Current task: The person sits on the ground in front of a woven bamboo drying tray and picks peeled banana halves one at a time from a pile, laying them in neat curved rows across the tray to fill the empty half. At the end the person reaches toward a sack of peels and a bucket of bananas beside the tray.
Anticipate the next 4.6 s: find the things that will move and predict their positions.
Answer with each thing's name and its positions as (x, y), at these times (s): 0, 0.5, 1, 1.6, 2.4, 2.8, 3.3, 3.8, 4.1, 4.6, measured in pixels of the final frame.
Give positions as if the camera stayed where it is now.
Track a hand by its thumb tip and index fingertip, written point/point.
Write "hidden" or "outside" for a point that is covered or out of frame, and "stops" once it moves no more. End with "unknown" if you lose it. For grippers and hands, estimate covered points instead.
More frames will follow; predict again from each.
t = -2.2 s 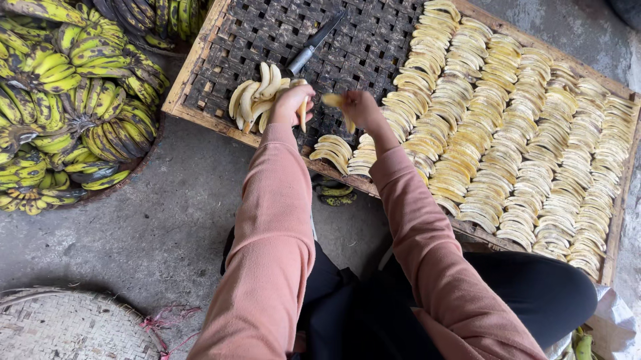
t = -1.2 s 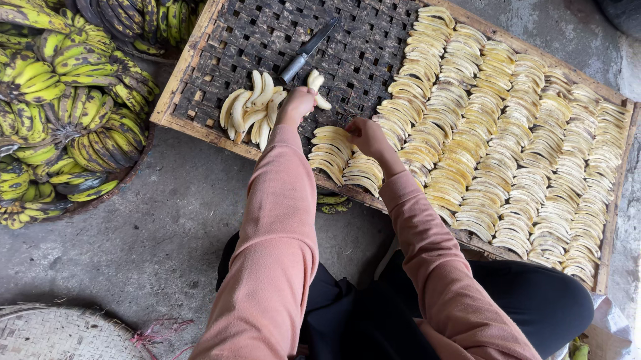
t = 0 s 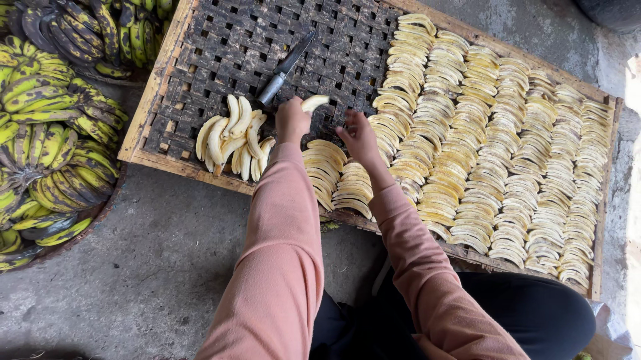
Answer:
peeled banana slices: (314, 102) (312, 96) (335, 111) (336, 125) hidden hidden hidden hidden hidden hidden
peeled sliced banana: hidden hidden hidden (235, 112) (242, 83) (249, 73) (241, 72) (236, 72) (238, 71) (232, 72)
curved banana slice: hidden hidden hidden hidden (300, 116) (340, 111) stops
left hand: (313, 107)/(304, 100) (323, 91)/(316, 84) (300, 80)/(302, 76) (241, 111)/(225, 113) (252, 98)/(236, 91) (270, 77)/(260, 78) (260, 79)/(249, 76) (254, 81)/(244, 77) stops
right hand: (332, 123)/(340, 109) (330, 127)/(336, 121) (330, 99)/(330, 97) (240, 137)/(253, 102) (297, 108)/(292, 109) (333, 105)/(335, 98) (339, 123)/(346, 106) (360, 98)/(361, 94) (356, 99)/(356, 93) (334, 97)/(336, 92)

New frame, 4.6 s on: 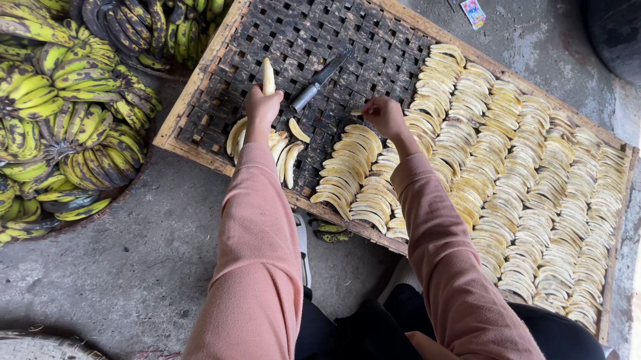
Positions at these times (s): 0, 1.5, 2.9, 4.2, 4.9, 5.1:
peeled sliced banana: (267, 78) (296, 67) (338, 80) (353, 82) (354, 87) (338, 81)
left hand: (283, 88)/(275, 83) (308, 78)/(296, 70) (359, 85)/(350, 79) (354, 67)/(360, 80) (371, 93)/(369, 87) (352, 81)/(351, 76)
right hand: (359, 113)/(361, 109) (378, 121)/(384, 122) (340, 98)/(342, 84) (378, 104)/(378, 100) (359, 94)/(360, 91) (374, 87)/(377, 85)

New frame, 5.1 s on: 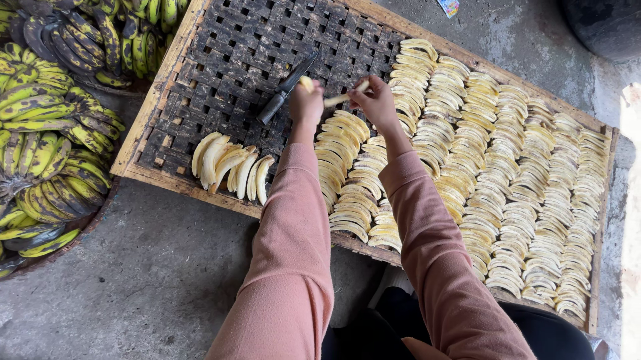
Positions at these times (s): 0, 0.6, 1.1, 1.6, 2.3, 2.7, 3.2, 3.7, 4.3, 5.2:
peeled sliced banana: (306, 85) (332, 100) (357, 106) (357, 106) hidden hidden hidden hidden hidden hidden
small bunch of banana slices: (259, 177) (259, 177) (259, 177) (263, 182) (335, 69) (328, 71) (342, 80) (339, 79) (330, 80) (326, 70)
left hand: (323, 81)/(323, 76) (341, 91)/(338, 87) (202, 113)/(190, 110) (229, 123)/(221, 123) (318, 47)/(328, 70) (355, 57)/(342, 55) (347, 103)/(331, 85) (326, 88)/(326, 87) (336, 96)/(317, 87) (329, 64)/(320, 68)
right hand: (347, 86)/(350, 83) (350, 101)/(347, 92) (362, 101)/(361, 90) (285, 175)/(273, 165) (333, 73)/(333, 80) (366, 55)/(365, 59) (351, 87)/(354, 78) (354, 97)/(358, 92) (355, 110)/(364, 102) (344, 82)/(348, 76)

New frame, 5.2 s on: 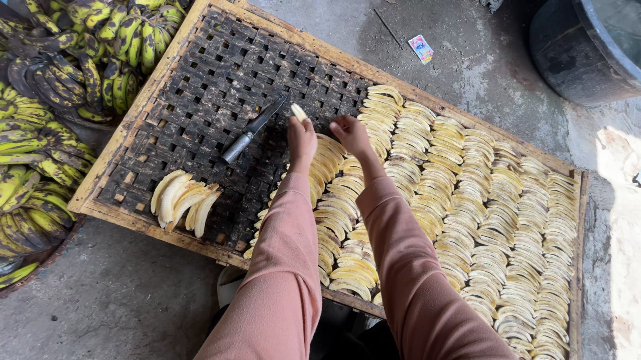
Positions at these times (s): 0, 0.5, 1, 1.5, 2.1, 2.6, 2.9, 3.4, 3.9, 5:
small bunch of banana slices: (298, 113) (330, 112) (334, 129) (334, 129) (334, 129) (334, 129) (334, 129) (334, 129) hidden hidden
pair of banana slices: (202, 211) (202, 211) (202, 211) (195, 216) (201, 217) (238, 167) (259, 139) (304, 118) (290, 113) (332, 111)
left hand: (309, 105)/(301, 108) (288, 111)/(297, 99) (206, 185)/(168, 172) (193, 197)/(162, 156) (154, 129)/(130, 113) (169, 105)/(152, 89) (218, 83)/(207, 81) (303, 101)/(293, 96) (287, 95)/(289, 92) (327, 95)/(324, 98)
right hand: (324, 121)/(329, 115) (324, 118)/(327, 114) (285, 136)/(273, 128) (218, 202)/(200, 197) (213, 203)/(203, 199) (195, 214)/(199, 203) (255, 134)/(255, 130) (333, 111)/(339, 107) (332, 110)/(338, 115) (339, 108)/(341, 104)

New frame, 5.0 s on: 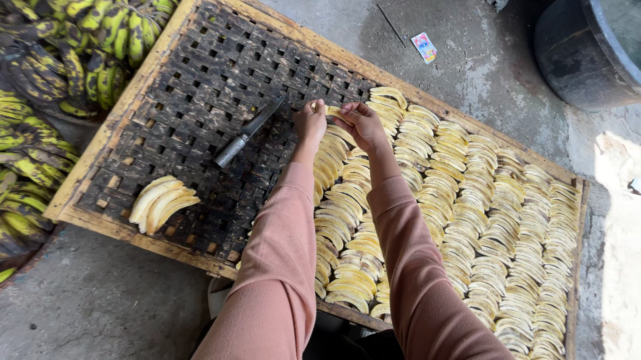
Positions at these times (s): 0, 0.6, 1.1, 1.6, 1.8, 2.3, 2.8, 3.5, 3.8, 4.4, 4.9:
pair of banana slices: (332, 110) (334, 128) (333, 119) hidden hidden hidden hidden hidden hidden hidden hidden
bunch of peeled banana slices: (161, 202) (161, 202) (161, 202) (161, 202) (154, 194) (164, 203) (138, 198) (188, 100) (287, 99) (302, 105) (288, 96)
curved banana slice: hidden hidden hidden hidden hidden hidden (179, 201) (317, 100) (340, 117) hidden hidden
left hand: (327, 93)/(323, 96) (320, 114)/(323, 116) (214, 128)/(180, 106) (193, 200)/(154, 168) (186, 179)/(158, 166) (188, 209)/(167, 181) (183, 190)/(157, 174) (218, 87)/(217, 74) (304, 97)/(303, 88) (315, 105)/(301, 92) (301, 91)/(289, 83)
right hand: (339, 107)/(341, 103) (343, 127)/(341, 122) (347, 103)/(350, 95) (276, 92)/(277, 84) (276, 94)/(276, 87) (269, 116)/(268, 111) (192, 207)/(192, 186) (323, 93)/(317, 86) (346, 107)/(347, 105) (334, 91)/(337, 89) (349, 107)/(350, 100)

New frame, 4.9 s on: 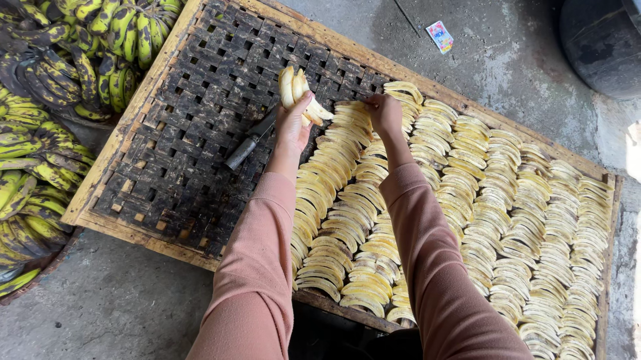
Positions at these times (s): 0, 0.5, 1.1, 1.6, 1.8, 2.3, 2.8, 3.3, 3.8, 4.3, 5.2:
bunch of peeled banana slices: (298, 95) (305, 95) (276, 88) (294, 86) (303, 90) (308, 95) (323, 82) (312, 87) (316, 83) (314, 89) (361, 64)
curved banana slice: hidden hidden (316, 140) (354, 95) (353, 99) (358, 99) hidden hidden hidden hidden hidden
curved banana slice: hidden hidden hidden hidden hidden hidden hidden (326, 87) (363, 88) hidden hidden
curved banana slice: hidden hidden hidden hidden hidden hidden hidden hidden (321, 90) (338, 75) (360, 80)
left hand: (312, 87)/(300, 79) (319, 83)/(310, 77) (280, 72)/(280, 72) (305, 84)/(299, 79) (312, 90)/(309, 85) (319, 95)/(316, 95) (315, 81)/(321, 79) (320, 86)/(312, 85) (320, 94)/(318, 92) (306, 86)/(316, 90) (322, 89)/(305, 77)
right hand: (362, 102)/(363, 95) (330, 118)/(318, 83) (319, 148)/(323, 133) (360, 88)/(359, 81) (358, 91)/(361, 87) (326, 119)/(321, 97) (367, 87)/(365, 82) (329, 92)/(327, 78) (374, 84)/(373, 78) (349, 66)/(347, 62) (366, 62)/(368, 59)

